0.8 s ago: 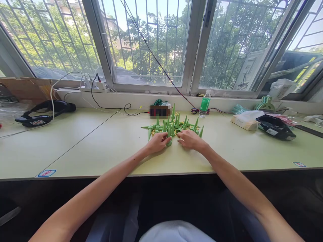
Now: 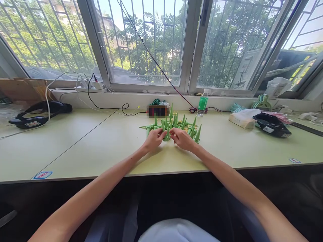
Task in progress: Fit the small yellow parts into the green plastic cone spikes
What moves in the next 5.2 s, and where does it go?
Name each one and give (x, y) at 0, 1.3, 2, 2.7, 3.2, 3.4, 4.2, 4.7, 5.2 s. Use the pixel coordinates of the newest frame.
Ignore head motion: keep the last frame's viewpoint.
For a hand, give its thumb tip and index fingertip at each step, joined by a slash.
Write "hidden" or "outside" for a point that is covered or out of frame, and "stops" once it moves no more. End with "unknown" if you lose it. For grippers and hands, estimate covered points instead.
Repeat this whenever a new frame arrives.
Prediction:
left hand: (167, 132)/(160, 137) (169, 134)/(161, 139) (171, 137)/(164, 141) (167, 132)/(160, 136) (169, 138)/(164, 138) stops
right hand: (171, 136)/(169, 136) (170, 137)/(169, 135) (172, 134)/(170, 136) (168, 137)/(169, 136) (171, 135)/(172, 140) (171, 134)/(174, 141) (171, 134)/(171, 138) (169, 135)/(169, 134) (170, 136)/(170, 139)

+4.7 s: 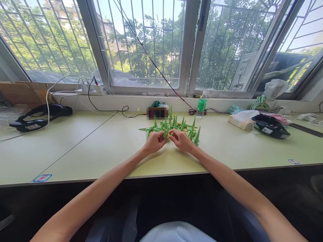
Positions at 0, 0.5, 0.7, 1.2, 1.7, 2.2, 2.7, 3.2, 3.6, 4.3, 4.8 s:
left hand: (168, 139)/(163, 142) (167, 139)/(165, 142) (167, 139)/(165, 142) (168, 139)/(165, 141) (169, 136)/(167, 137) (169, 141)/(167, 141) (169, 141)/(168, 141) (169, 138)/(165, 140) (169, 137)/(167, 138) (170, 138)/(169, 139) (169, 135)/(166, 137)
right hand: (169, 136)/(169, 136) (170, 138)/(170, 140) (170, 137)/(172, 142) (170, 135)/(173, 141) (169, 137)/(168, 134) (170, 135)/(175, 141) (171, 133)/(175, 141) (168, 135)/(169, 136) (169, 136)/(168, 136) (170, 135)/(173, 143) (168, 136)/(168, 135)

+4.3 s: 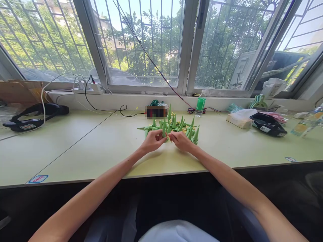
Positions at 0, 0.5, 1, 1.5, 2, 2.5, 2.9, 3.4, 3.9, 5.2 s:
right hand: (169, 134)/(171, 142) (167, 135)/(167, 134) (169, 133)/(173, 140) (168, 135)/(168, 134) (168, 136)/(169, 138) (170, 134)/(172, 141) (169, 134)/(171, 139) (169, 134)/(169, 137) (168, 134)/(169, 136) (169, 134)/(175, 140)

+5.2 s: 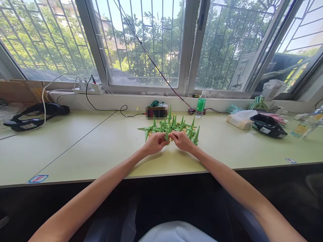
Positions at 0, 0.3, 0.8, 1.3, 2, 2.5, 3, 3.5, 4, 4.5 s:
green plastic cone spike: (167, 136) (166, 135) (167, 135) (163, 131) (165, 133) (165, 135) (162, 130) (165, 133) (167, 136) (164, 133)
left hand: (168, 142)/(165, 144) (169, 140)/(168, 141) (169, 141)/(168, 143) (170, 136)/(167, 138) (171, 139)/(167, 139) (169, 139)/(168, 140) (169, 134)/(166, 137) (171, 139)/(164, 141) (170, 142)/(165, 143) (171, 138)/(167, 139)
right hand: (169, 135)/(175, 141) (170, 132)/(175, 140) (170, 133)/(175, 142) (168, 136)/(167, 135) (169, 135)/(173, 141) (170, 132)/(173, 141) (168, 135)/(167, 133) (169, 135)/(173, 140) (169, 135)/(174, 141) (169, 136)/(168, 135)

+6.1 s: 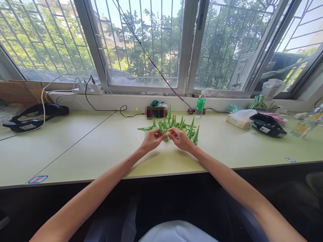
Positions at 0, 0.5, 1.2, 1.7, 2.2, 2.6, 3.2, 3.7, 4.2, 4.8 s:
green plastic cone spike: (162, 130) (163, 132) (166, 134) (166, 135) (163, 132) stops
left hand: (169, 135)/(165, 137) (170, 137)/(166, 138) (170, 139)/(167, 141) (169, 140)/(167, 142) (170, 136)/(167, 138) (170, 137)/(167, 139) (169, 139)/(167, 140) (170, 136)/(167, 137) (170, 141)/(165, 143) (170, 139)/(167, 141)
right hand: (167, 134)/(168, 135) (168, 136)/(169, 139) (169, 132)/(173, 141) (169, 133)/(174, 141) (168, 136)/(167, 135) (169, 136)/(168, 138) (170, 134)/(173, 141) (167, 134)/(172, 140) (168, 133)/(174, 143) (168, 135)/(168, 136)

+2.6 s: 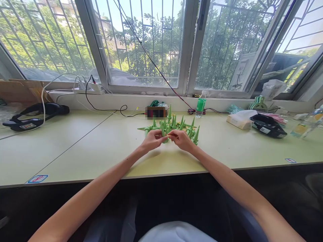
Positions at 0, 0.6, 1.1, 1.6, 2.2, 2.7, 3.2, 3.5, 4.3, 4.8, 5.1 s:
right hand: (168, 136)/(168, 138) (170, 134)/(172, 141) (167, 134)/(172, 140) (168, 133)/(174, 144) (168, 135)/(168, 136) (168, 138)/(166, 138) (168, 138)/(168, 141) (168, 138)/(169, 142) (169, 134)/(172, 142) (169, 132)/(172, 140) (168, 134)/(167, 134)

